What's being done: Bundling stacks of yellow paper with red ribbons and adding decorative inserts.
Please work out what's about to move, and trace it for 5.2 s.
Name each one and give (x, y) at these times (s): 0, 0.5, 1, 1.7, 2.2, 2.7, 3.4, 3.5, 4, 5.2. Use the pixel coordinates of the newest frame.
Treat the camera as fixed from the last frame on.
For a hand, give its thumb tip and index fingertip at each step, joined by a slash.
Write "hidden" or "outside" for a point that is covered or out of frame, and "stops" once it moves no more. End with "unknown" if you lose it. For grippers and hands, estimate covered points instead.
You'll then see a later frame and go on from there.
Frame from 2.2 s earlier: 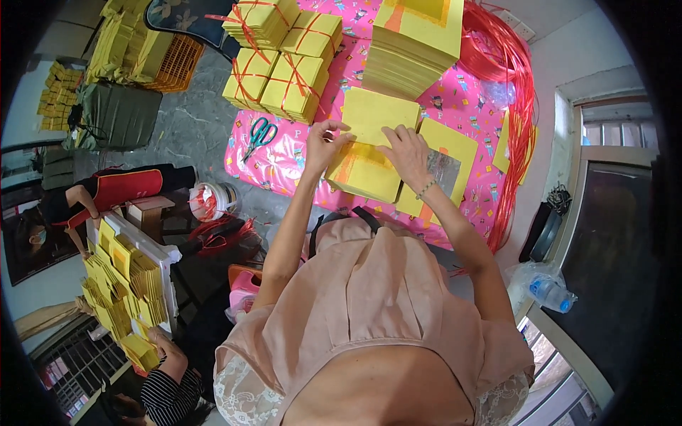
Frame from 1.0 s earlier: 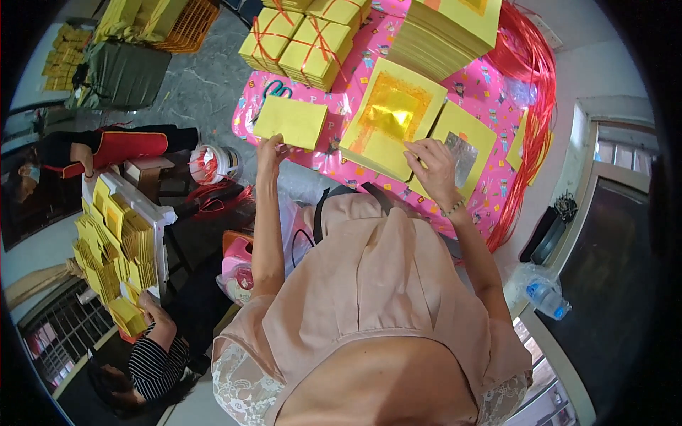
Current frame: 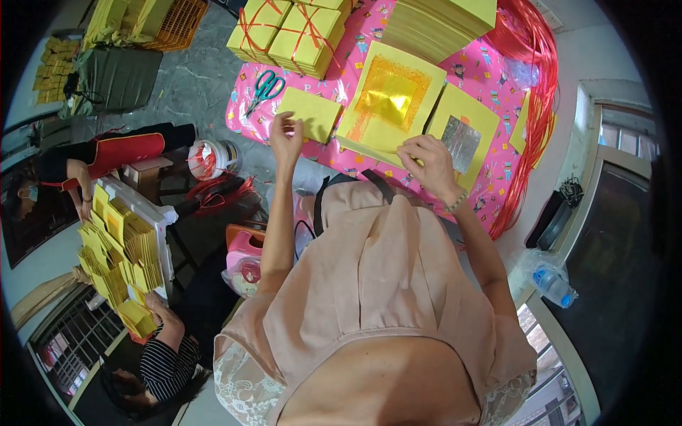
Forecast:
yellow paper sheets with gold foil: (391, 100) (390, 100) (390, 101) (391, 100) (394, 95) (393, 105) (397, 100) (397, 98) (397, 85) (401, 82)
left hand: (301, 123)/(290, 118) (352, 142)/(357, 121) (347, 137)/(363, 125) (353, 142)/(362, 125) (359, 132)/(376, 111) (357, 130)/(381, 116) (377, 111)/(377, 107) (378, 105)/(377, 101) (374, 97)/(370, 83) (407, 132)/(403, 92)
right hand: (402, 155)/(403, 151) (405, 146)/(406, 145) (404, 142)/(405, 142) (404, 139)/(406, 141) (412, 138)/(411, 137) (401, 158)/(398, 124) (414, 129)/(418, 118) (412, 126)/(418, 115) (415, 110)/(420, 109) (417, 97)/(427, 110)

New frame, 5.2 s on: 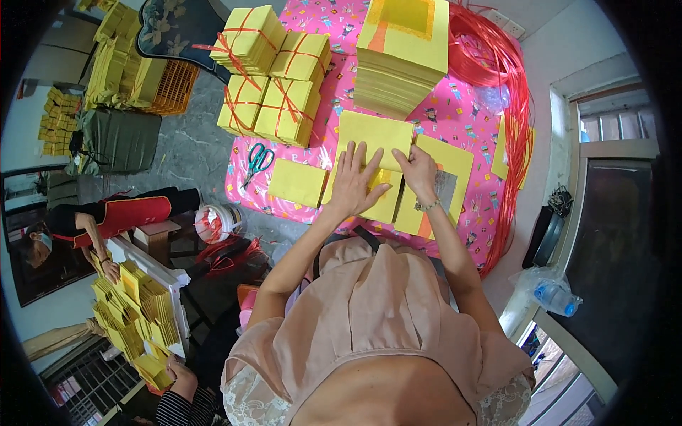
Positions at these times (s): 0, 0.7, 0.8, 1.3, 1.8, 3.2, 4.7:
yellow paper sheets with gold foil: (376, 141) (374, 143) (375, 142) (374, 144) (371, 142) (369, 153) (291, 188)
left hand: (388, 188)/(378, 150) (383, 190)/(373, 154) (383, 189)/(374, 154) (379, 193)/(368, 158) (377, 192)/(366, 160) (358, 167)/(346, 151) (293, 189)/(286, 185)
right hand: (393, 152)/(405, 161) (397, 153)/(407, 152) (389, 161)/(398, 157) (380, 169)/(387, 167) (379, 167)/(385, 165) (386, 167)/(389, 159) (400, 185)/(397, 178)

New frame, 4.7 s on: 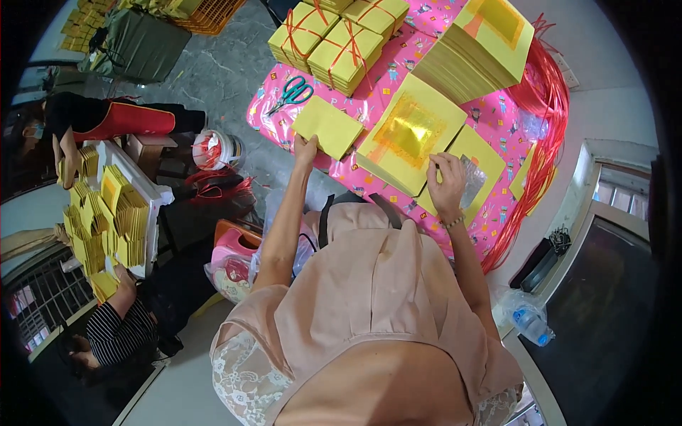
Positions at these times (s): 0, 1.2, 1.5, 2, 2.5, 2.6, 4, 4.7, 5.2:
left hand: (316, 135)/(309, 129) (317, 134)/(291, 132) (321, 134)/(319, 112) (344, 138)/(327, 114) (355, 140)/(350, 115) (372, 161)/(375, 131) (374, 149)/(390, 127) (375, 147)/(392, 139) (385, 145)/(390, 138)
right hand: (433, 165)/(433, 157) (417, 178)/(423, 166) (406, 188)/(415, 171) (411, 178)/(413, 177) (415, 172)/(416, 173) (414, 171)/(415, 172) (422, 167)/(422, 168) (406, 172)/(408, 145) (412, 172)/(407, 141)

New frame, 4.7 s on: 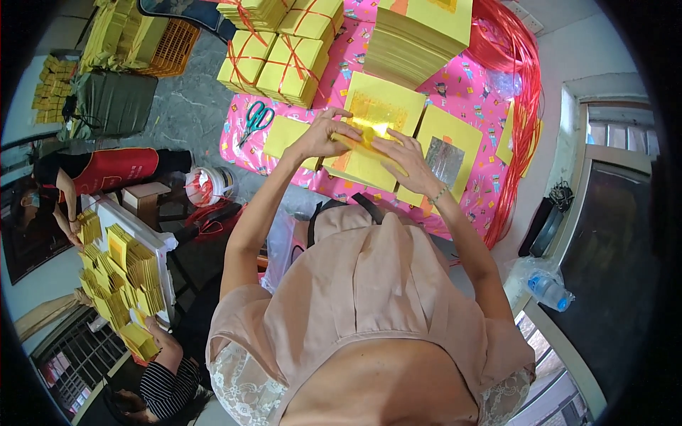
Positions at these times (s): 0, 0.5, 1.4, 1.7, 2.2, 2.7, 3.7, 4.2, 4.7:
yellow paper sheets with gold foil: (378, 127) (377, 127) (376, 127) (376, 122) (387, 110) stops
left hand: (345, 152)/(359, 139) (354, 148)/(357, 139) (354, 141)/(355, 132) (357, 135)/(357, 127) (367, 121)/(349, 90) (389, 153)/(389, 119) (390, 159)/(389, 125) stops
right hand: (380, 170)/(375, 142) (386, 168)/(373, 138) (387, 164)/(373, 141) (392, 151)/(393, 141) (401, 129)/(407, 129) (403, 121)/(410, 127) (407, 121)/(414, 130) (391, 135)/(395, 133) (389, 136)/(393, 134)

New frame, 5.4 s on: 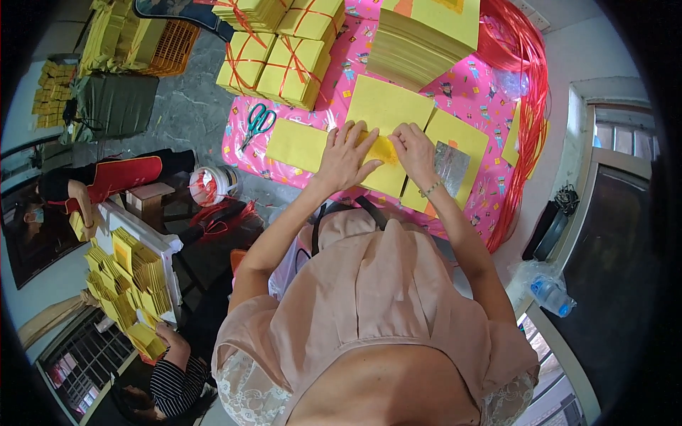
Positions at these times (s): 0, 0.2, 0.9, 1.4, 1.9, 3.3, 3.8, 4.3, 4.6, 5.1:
yellow paper sheets with gold foil: (390, 108) (390, 106) (386, 116) (382, 118) (372, 119) (293, 149) stops
left hand: (379, 163)/(373, 130) (378, 163)/(373, 130) (374, 155)/(367, 128) (383, 133)/(378, 129) (380, 118)/(369, 112) (299, 152)/(284, 153) (298, 153)/(285, 153) (297, 154)/(271, 158) (298, 159)/(270, 157) (317, 154)/(290, 139)
right hand: (390, 139)/(398, 137) (392, 138)/(398, 137) (391, 141)/(398, 124) (396, 137)/(397, 123) (389, 140)/(391, 129) (407, 163)/(403, 153) (408, 163)/(403, 153) (399, 177)/(399, 165) (394, 184)/(395, 170) (390, 192)/(391, 176)

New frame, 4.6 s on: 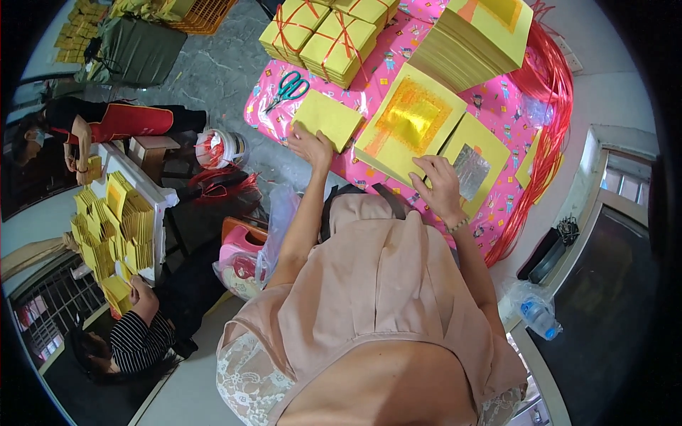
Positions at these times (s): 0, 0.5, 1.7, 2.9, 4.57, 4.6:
left hand: (318, 135)/(290, 128) (338, 134)/(315, 113) (370, 157)/(382, 143) stops
right hand: (414, 176)/(418, 161) (409, 182)/(414, 167) (415, 164)/(415, 164) stops

